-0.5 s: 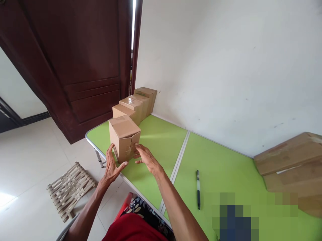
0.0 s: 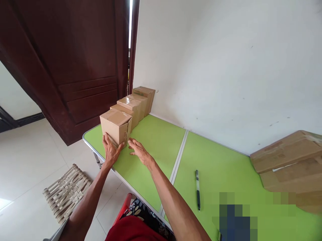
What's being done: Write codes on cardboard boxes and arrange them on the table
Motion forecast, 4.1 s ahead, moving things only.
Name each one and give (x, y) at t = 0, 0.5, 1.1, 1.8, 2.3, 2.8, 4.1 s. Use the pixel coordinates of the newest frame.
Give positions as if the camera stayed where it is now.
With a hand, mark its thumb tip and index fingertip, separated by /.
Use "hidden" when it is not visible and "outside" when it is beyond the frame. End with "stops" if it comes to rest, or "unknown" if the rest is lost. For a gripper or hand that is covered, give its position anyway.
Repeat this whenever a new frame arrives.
narrow cardboard box with white label: (296, 179) (296, 179) (296, 179) outside (291, 196) (227, 240) (240, 217)
left hand: (124, 143)/(105, 133) (136, 149)/(113, 137) (267, 168)/(241, 150) (263, 152)/(252, 153) unknown
right hand: (127, 140)/(127, 138) (240, 198)/(227, 193) outside (276, 183)/(290, 180) (278, 227)/(264, 193) outside/(223, 199) (264, 222)/(206, 189)

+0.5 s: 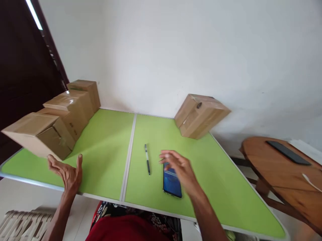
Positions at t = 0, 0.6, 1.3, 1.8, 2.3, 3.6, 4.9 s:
narrow cardboard box with white label: (205, 118) (205, 118) (186, 119) (171, 142) (132, 200) (144, 173) (139, 227)
left hand: (84, 153)/(50, 153) (176, 125)/(165, 118) (171, 115)/(169, 117) unknown
right hand: (163, 154)/(159, 153) (222, 126)/(207, 127) (180, 132)/(186, 127) (176, 163)/(170, 144) (144, 204)/(144, 166) (169, 165)/(143, 160) (141, 175)/(144, 164)

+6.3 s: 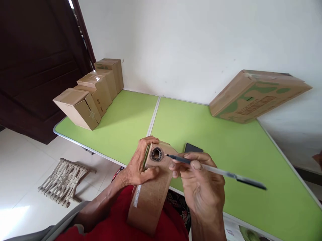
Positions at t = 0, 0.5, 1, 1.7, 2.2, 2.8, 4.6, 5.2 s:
black and clear pen: (216, 171) (198, 178) (221, 163) (167, 131) (168, 136) stops
smartphone in clear case: (193, 150) (193, 150) (193, 150) (193, 150) (193, 150) (196, 162) (157, 186) (196, 159)
narrow cardboard box with white label: (152, 187) (149, 189) (148, 188) (147, 182) (154, 186) (153, 180) (135, 198) (139, 186)
left hand: (156, 170)/(158, 144) (158, 171)/(158, 142) (157, 172)/(157, 142) (153, 162)/(151, 139) (157, 151)/(159, 140) (150, 167)/(143, 136) (144, 176)/(144, 142) (137, 170)/(134, 142)
right hand: (192, 159)/(186, 158) (167, 165)/(164, 162) (183, 151)/(183, 154) (167, 139)/(168, 139) (162, 154)/(159, 144) (183, 160)/(198, 162) (179, 184)/(152, 180) (199, 157)/(197, 159)

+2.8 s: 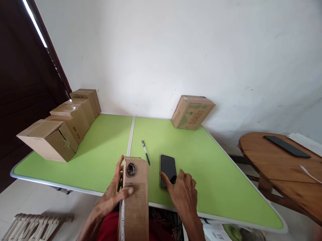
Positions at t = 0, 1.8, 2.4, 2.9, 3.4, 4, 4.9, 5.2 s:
smartphone in clear case: (168, 171) (137, 203) (170, 168) (171, 170) (170, 166) stops
narrow cardboard box with white label: (134, 199) (117, 225) (121, 210) (125, 209) (93, 188) (36, 158) (38, 151) (38, 151)
left hand: (131, 186)/(122, 156) (125, 197)/(124, 162) (119, 193)/(115, 164) (122, 197)/(119, 167) (92, 193)/(72, 165) (54, 159)/(5, 159) (86, 169)/(62, 157) (120, 151)/(111, 139)
right hand: (161, 172)/(173, 172) (155, 195)/(133, 200) (171, 166)/(172, 169) (174, 170)/(177, 173) (106, 213)/(116, 178) (78, 193)/(75, 177) (174, 130)/(176, 130) (200, 127)/(210, 127)

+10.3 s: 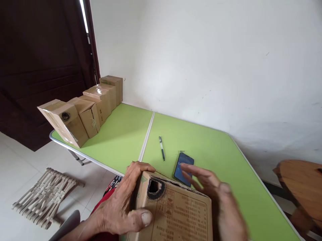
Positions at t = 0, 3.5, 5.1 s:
black and clear pen: (162, 149) (163, 152) (167, 157)
cardboard box with green print: (174, 211) (166, 213) (215, 230)
left hand: (154, 220)/(157, 173) (139, 215)/(143, 168) (168, 229)/(162, 186)
right hand: (216, 183)/(190, 171) (169, 157)/(176, 157) unknown

